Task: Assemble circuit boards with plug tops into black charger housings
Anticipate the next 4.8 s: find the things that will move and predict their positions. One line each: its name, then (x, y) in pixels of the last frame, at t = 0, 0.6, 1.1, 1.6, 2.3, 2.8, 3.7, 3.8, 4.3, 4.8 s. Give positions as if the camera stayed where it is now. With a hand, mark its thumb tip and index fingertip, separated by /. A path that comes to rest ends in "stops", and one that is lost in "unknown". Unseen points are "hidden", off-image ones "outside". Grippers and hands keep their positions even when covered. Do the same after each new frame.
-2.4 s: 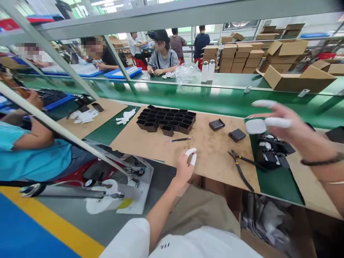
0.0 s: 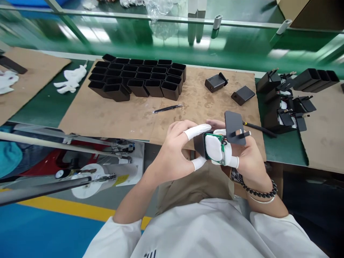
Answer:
black charger housing: (200, 144) (198, 145) (198, 146) (199, 147) (196, 147) (194, 148) (195, 154) (194, 151) (198, 132) (195, 128)
circuit board with black plug top: (223, 140) (217, 141) (216, 141) (216, 143) (211, 144) (210, 145) (207, 152) (206, 149) (207, 127) (204, 127)
left hand: (198, 150)/(211, 129) (200, 153)/(208, 131) (200, 152)/(207, 132) (199, 155)/(206, 133) (198, 157)/(203, 138) (197, 157)/(202, 138) (200, 169)/(208, 144) (200, 164)/(206, 141) (205, 139)/(200, 122) (192, 144)/(186, 128)
right hand: (208, 162)/(211, 133) (205, 164)/(209, 134) (202, 160)/(207, 138) (200, 162)/(208, 141) (200, 164)/(200, 142) (201, 164)/(200, 150) (213, 149)/(213, 142) (211, 147)/(212, 142) (210, 131)/(208, 134) (201, 139)/(201, 131)

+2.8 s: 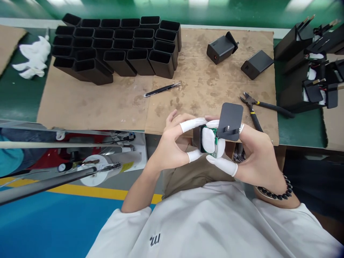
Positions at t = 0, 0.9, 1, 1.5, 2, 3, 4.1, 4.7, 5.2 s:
black charger housing: (198, 138) (201, 147) (199, 142) (203, 119) (201, 115) (202, 124) (208, 126) (202, 121) (203, 121)
circuit board with black plug top: (218, 134) (214, 142) (213, 139) (212, 111) (208, 111) (206, 120) (209, 122) (204, 117) (206, 118)
left hand: (201, 147)/(207, 125) (205, 161)/(214, 131) (205, 155)/(213, 128) (209, 125)/(204, 105) (194, 131)/(187, 113) (204, 112)/(210, 113) (203, 114)/(210, 101) (194, 103)/(197, 91) (193, 105)/(195, 94)
right hand: (207, 156)/(206, 141) (222, 139)/(224, 130) (220, 137)/(222, 130) (216, 115)/(214, 119) (205, 125)/(205, 116) (200, 130)/(214, 101) (202, 131)/(211, 106) (204, 130)/(208, 119) (205, 130)/(214, 111)

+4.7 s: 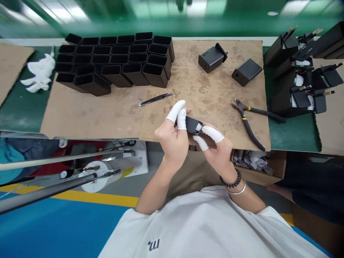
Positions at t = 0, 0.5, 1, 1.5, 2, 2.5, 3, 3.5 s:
black charger housing: (192, 129) (193, 129) (198, 129) (189, 129) (191, 127) (187, 128) (183, 134) (175, 124)
circuit board with black plug top: (194, 125) (195, 126) (200, 126) (191, 124) (199, 125) (201, 130) (205, 136) (191, 120)
left hand: (183, 112)/(186, 101) (183, 115)/(185, 104) (192, 119)/(190, 104) (190, 131)/(185, 102) (170, 133)/(162, 114) (202, 136)/(180, 114) (178, 136)/(179, 122) (173, 127)/(188, 124)
right hand: (196, 136)/(197, 127) (197, 136)/(203, 119) (196, 140)/(206, 119) (193, 133)/(185, 126) (194, 135)/(188, 128) (206, 119)/(188, 127) (202, 124)/(196, 127) (191, 124)/(178, 116)

